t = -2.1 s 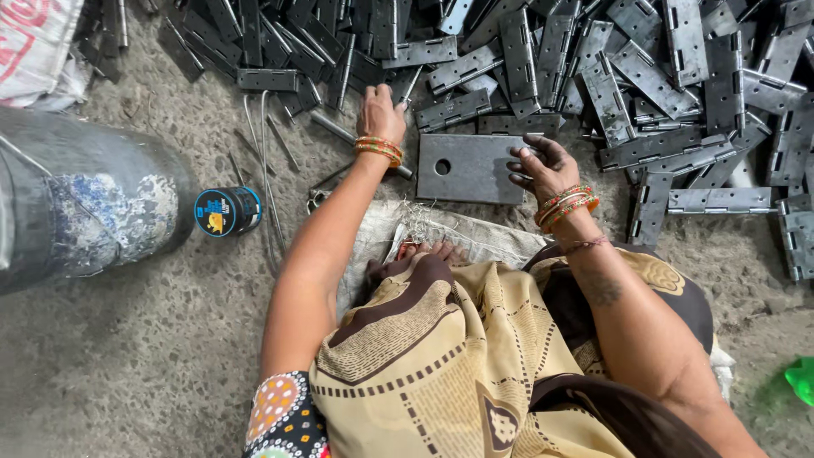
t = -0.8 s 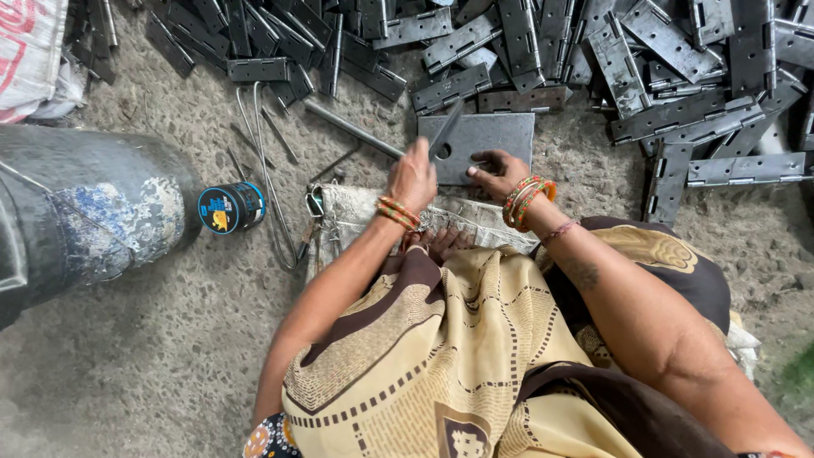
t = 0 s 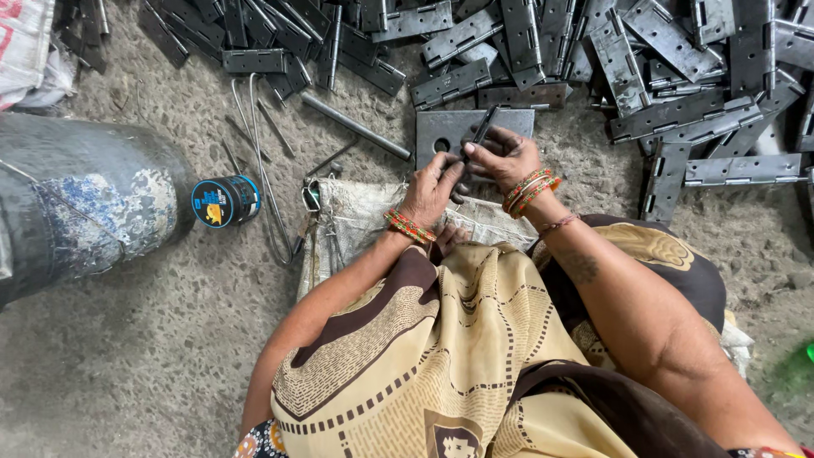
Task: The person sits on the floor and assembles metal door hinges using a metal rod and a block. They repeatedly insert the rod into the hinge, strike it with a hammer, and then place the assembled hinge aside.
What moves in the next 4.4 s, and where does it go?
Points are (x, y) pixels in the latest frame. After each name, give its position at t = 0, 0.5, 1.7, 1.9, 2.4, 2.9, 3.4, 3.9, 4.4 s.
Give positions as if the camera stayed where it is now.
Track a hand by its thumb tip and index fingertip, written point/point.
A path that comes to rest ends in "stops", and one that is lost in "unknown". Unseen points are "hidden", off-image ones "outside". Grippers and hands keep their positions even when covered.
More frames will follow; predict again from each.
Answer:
metal rod: (356, 127) (356, 127) (342, 33) (218, 129) (469, 142) (371, 98) (463, 161) (388, 122) (385, 127)
steel door hinge: (478, 140) (477, 144) (490, 128) (487, 130) (489, 139) (514, 135) (520, 130) (494, 148) (429, 155)
left hand: (462, 164)/(461, 163) (461, 163)/(458, 161) (371, 101)/(366, 77) (383, 127)/(380, 109) (447, 179)/(435, 185) (378, 133)/(385, 146) (436, 192)/(422, 197) (424, 158)/(418, 156) (416, 164)/(420, 165)
right hand: (473, 147)/(476, 131) (474, 146)/(476, 136) (505, 150)/(515, 137) (503, 151)/(514, 137) (503, 159)/(524, 130) (524, 156)/(545, 141) (533, 152)/(556, 146) (512, 158)/(520, 156) (490, 168)/(480, 166)

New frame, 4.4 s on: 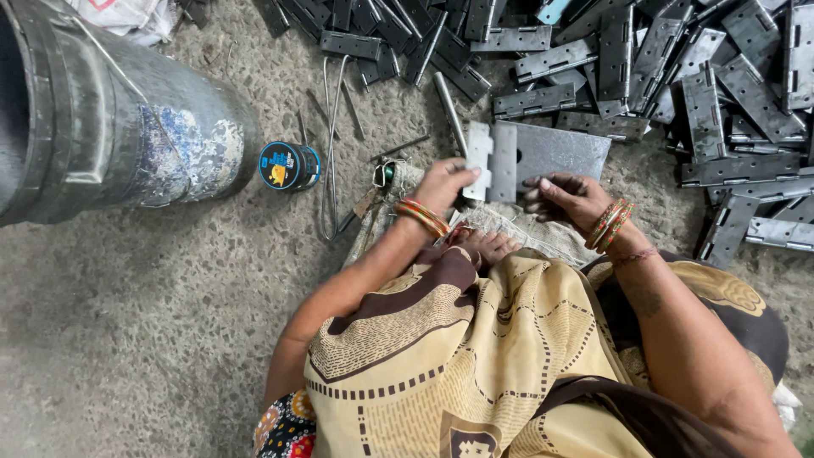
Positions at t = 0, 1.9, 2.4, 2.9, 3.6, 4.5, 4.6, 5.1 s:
steel door hinge: (490, 163) (251, 28) hidden hidden hidden hidden hidden hidden
steel door hinge: hidden hidden hidden hidden (421, 36) (570, 149) (564, 156) (562, 164)
left hand: (476, 169)/(479, 171) (224, 41)/(216, 27) unknown
right hand: (545, 187)/(534, 184) (564, 171)/(559, 161) (563, 180)/(559, 171) (566, 171)/(563, 160) (549, 180)/(544, 173) (569, 156)/(569, 155) (568, 157)/(568, 155) (571, 165)/(565, 167)

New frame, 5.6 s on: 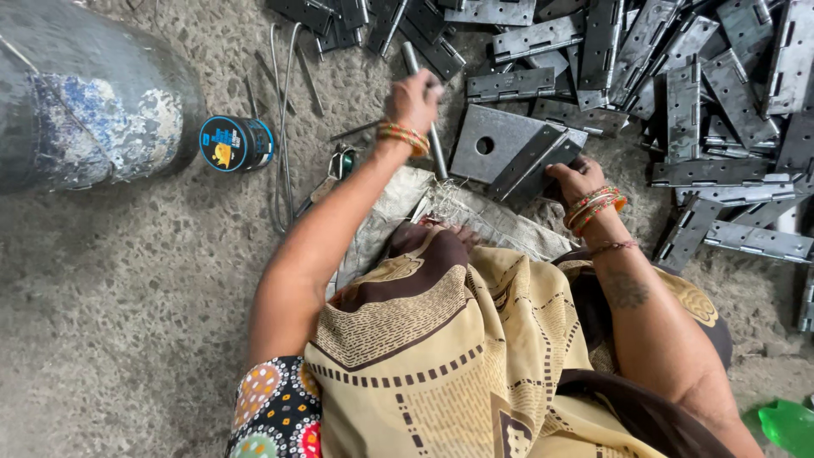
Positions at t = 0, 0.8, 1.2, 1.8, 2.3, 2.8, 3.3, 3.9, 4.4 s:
steel door hinge: (535, 165) (533, 162) (540, 165) (540, 168) (543, 151) hidden hidden hidden hidden
steel door hinge: hidden (388, 16) outside (502, 137) (573, 150) (548, 155) (537, 155) (540, 130) (544, 145)
left hand: (440, 90)/(435, 90) (393, 42)/(383, 34) (443, 37)/(433, 10) (469, 162)/(471, 147) (540, 176)/(534, 165) (507, 155)/(510, 141) (430, 60)/(424, 59) (418, 8)/(396, 13) (405, 44)/(398, 36)
right hand: (550, 165)/(548, 163) (546, 169)/(571, 138) (556, 154)/(583, 129) (545, 161)/(556, 142) (568, 145)/(549, 148) (566, 151)/(551, 153) (558, 151)/(562, 142) (550, 149)/(575, 126) (541, 153)/(568, 131)

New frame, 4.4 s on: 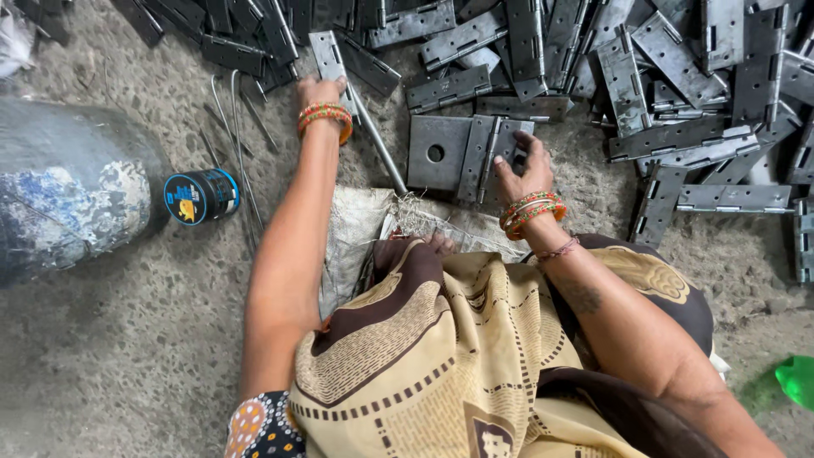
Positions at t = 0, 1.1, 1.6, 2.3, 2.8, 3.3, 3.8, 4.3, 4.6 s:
steel door hinge: (491, 160) (458, 170) stops
steel door hinge: (331, 66) (434, 185) (468, 212) (470, 195) (444, 183) (483, 177) stops
steel door hinge: (371, 69) (371, 69) (371, 69) (371, 69) (340, 63) (337, 85) (308, 112) (283, 94) (423, 157)
left hand: (344, 78)/(335, 71) (417, 174)/(413, 158) (470, 189)/(463, 173) (421, 148)/(418, 138) (382, 91)/(394, 74) (339, 80)/(340, 75) (319, 108)/(315, 120) (341, 113)/(302, 97) (415, 183)/(405, 176)
right hand: (500, 158)/(522, 131) (514, 153)/(534, 128) (483, 157)/(486, 146) (507, 155)/(517, 143) (507, 157)/(522, 131) stops

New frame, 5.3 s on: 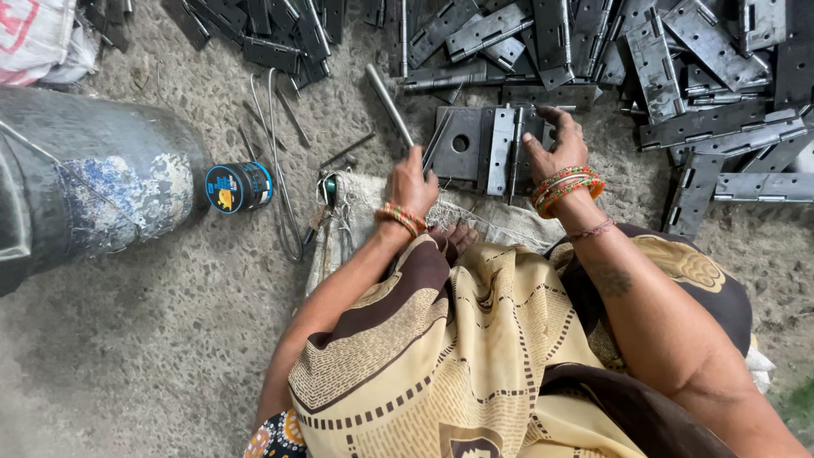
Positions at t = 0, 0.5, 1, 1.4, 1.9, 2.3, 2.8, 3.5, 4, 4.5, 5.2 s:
steel door hinge: (436, 140) (524, 132) (523, 133) (512, 136) (477, 126) (491, 130) (498, 121) (514, 114) (518, 113) (527, 112) (515, 123)
steel door hinge: (441, 79) (441, 79) (441, 79) (441, 79) (441, 79) (441, 79) (433, 60) (434, 34) (458, 66) outside (441, 29)
left hand: (431, 158)/(420, 135) (504, 165)/(497, 141) (500, 154)/(495, 142) (476, 140)/(482, 129) (456, 139)/(454, 129) (493, 166)/(494, 144) (479, 72)/(492, 55) (429, 52)/(412, 42) (447, 107)/(435, 100) (372, 26)/(345, 9) (438, 83)/(438, 73)
right hand: (527, 134)/(545, 107) (518, 116)/(515, 108) (541, 112)/(512, 111) (541, 111)/(520, 111) (553, 109)/(557, 101) (528, 132)/(554, 112) (511, 139)/(551, 97) (505, 144)/(520, 85) (507, 144)/(504, 98) stops

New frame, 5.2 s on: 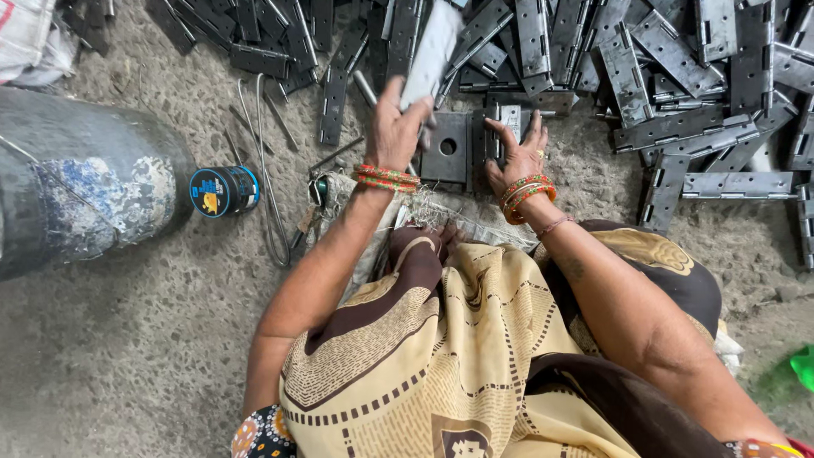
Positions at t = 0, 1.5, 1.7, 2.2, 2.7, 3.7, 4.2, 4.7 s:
steel door hinge: (500, 142) (528, 169) (528, 169) (528, 169) hidden hidden hidden hidden
steel door hinge: (430, 55) (489, 132) (486, 129) (454, 134) (500, 137) (527, 152) (517, 156) (487, 119)
left hand: (426, 104)/(426, 95) (458, 152)/(458, 153) (452, 145)/(461, 152) (436, 143)/(435, 148) (503, 177)/(499, 145) (509, 152)/(516, 133) (520, 160)/(502, 141) (493, 145)/(470, 104)
right hand: (493, 164)/(491, 121) (487, 136)/(488, 114) (491, 136)/(486, 123) (543, 109)/(541, 103) (562, 124)/(573, 113) (528, 139)/(554, 145) (528, 151)/(551, 146) (507, 141)/(523, 116)

